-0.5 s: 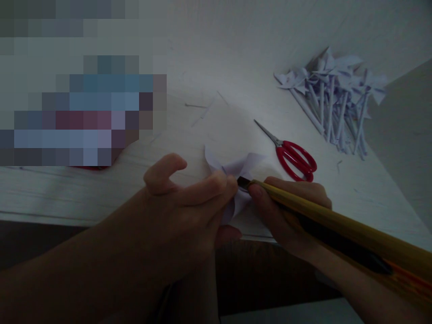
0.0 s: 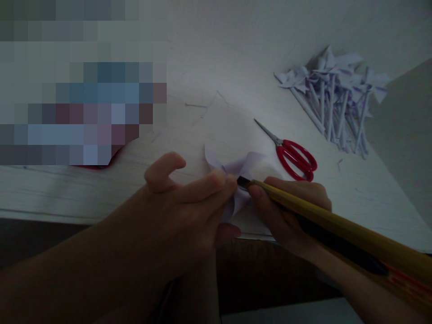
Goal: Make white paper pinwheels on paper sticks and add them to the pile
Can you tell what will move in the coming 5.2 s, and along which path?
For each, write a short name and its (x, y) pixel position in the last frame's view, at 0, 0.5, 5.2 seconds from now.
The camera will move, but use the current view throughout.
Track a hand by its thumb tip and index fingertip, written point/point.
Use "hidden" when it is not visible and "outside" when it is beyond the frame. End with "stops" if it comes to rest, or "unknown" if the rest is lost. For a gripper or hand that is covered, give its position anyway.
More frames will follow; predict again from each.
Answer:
yellow utility knife: (341, 235) (342, 239) (328, 170)
right hand: (250, 190)/(270, 218) (249, 193)/(272, 219) (256, 167)/(270, 170)

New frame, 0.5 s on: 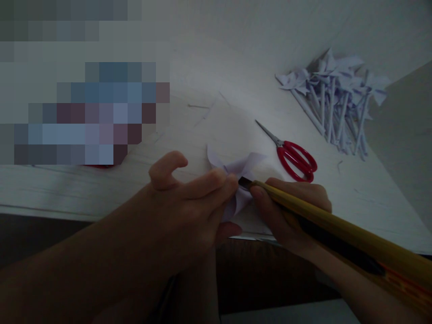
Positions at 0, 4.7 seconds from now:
yellow utility knife: (341, 237) (328, 170)
left hand: (227, 222)/(231, 205) (219, 217)/(236, 201)
right hand: (250, 193)/(273, 219) (258, 167)/(271, 170)

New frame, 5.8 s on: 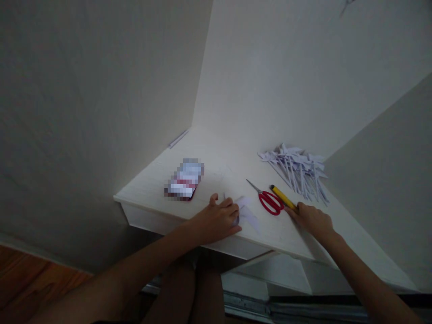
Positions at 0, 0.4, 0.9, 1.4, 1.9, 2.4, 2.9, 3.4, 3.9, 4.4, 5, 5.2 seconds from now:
left hand: (241, 228)/(237, 216) (241, 230)/(236, 217) (241, 229)/(235, 218) (241, 226)/(239, 216) (240, 226)/(239, 216) (240, 225)/(238, 216) (240, 226)/(237, 217) (240, 225)/(238, 217) (239, 225)/(239, 216) (240, 224)/(240, 214) (234, 208)/(227, 207) (239, 208)/(230, 209)
right hand: (286, 208)/(298, 214) (265, 187)/(265, 184) (217, 171)/(215, 174) (250, 199)/(251, 200) (251, 195)/(247, 194) (243, 197)/(241, 203) (249, 182)/(246, 182) (244, 203)/(243, 204) (244, 205)/(241, 206) (245, 207)/(241, 209) stops

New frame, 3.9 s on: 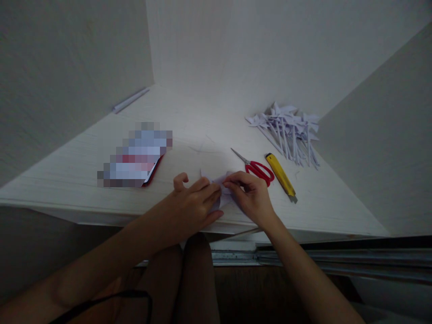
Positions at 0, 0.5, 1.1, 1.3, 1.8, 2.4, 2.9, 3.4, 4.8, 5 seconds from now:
white paper pinwheel head: (223, 189) (223, 189) (218, 190) (221, 191) (221, 186) (224, 185) (226, 183) (223, 182) (223, 163) (223, 164)
left hand: (219, 209)/(220, 197) (220, 209)/(221, 195) (211, 189)/(203, 188) (219, 188)/(208, 190) (219, 190)/(212, 183) (218, 188)/(215, 187) (218, 188)/(213, 186) (219, 185)/(213, 185) (222, 163)/(217, 166) (222, 164)/(218, 169)
right hand: (226, 183)/(222, 185) (226, 185)/(221, 189) (229, 187)/(222, 190) (230, 187)/(223, 190) (230, 188)/(226, 195) (235, 194)/(235, 199) (234, 192)/(232, 196) (229, 193)/(225, 192) (232, 171)/(229, 171) (229, 173)/(225, 173)

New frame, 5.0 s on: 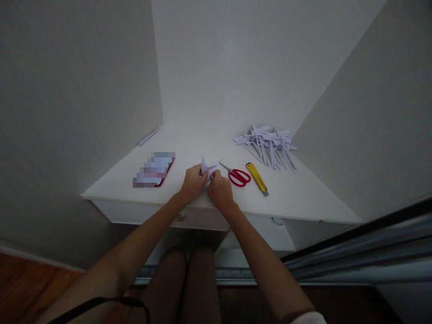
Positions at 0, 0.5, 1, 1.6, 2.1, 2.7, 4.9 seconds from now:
white paper pinwheel head: (209, 171) (210, 172) (211, 174) (212, 174) (212, 174) (212, 174) (216, 145)
rolled white paper stick: (150, 136) (150, 136) (150, 136) (150, 136) (150, 136) (150, 136) (162, 123)
left hand: (207, 171)/(206, 175) (207, 173)/(207, 176) (207, 173)/(208, 174) (207, 173)/(209, 173) (206, 174)/(209, 176) (206, 174)/(209, 174) (161, 134)/(160, 134)
right hand: (213, 177)/(212, 178) (213, 177)/(211, 180) (212, 178)/(209, 180) (212, 178)/(209, 179) (214, 176)/(209, 182) (211, 179)/(209, 180) (215, 148)/(216, 148)

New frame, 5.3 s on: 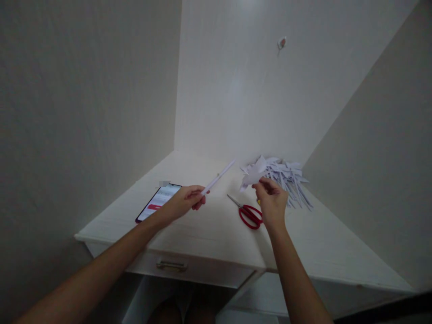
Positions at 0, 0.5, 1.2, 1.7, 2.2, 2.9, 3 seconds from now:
white paper pinwheel head: (254, 175) (256, 178) (254, 182) (254, 180) (249, 184) (252, 187) (254, 185)
rolled white paper stick: (216, 179) (223, 191) (223, 192) (223, 192) (228, 193) (232, 195) (232, 194)
left hand: (206, 195)/(210, 197) (213, 202)/(216, 200) (211, 202)/(214, 198) (211, 202)/(214, 198) (211, 206)/(216, 198) (215, 212)/(222, 200) (214, 211)/(222, 200)
right hand: (253, 183)/(253, 180) (258, 185)/(256, 186) (255, 185)/(253, 186) (255, 185)/(254, 186) (252, 186)/(252, 190) (252, 192)/(254, 198) (252, 192)/(255, 197)

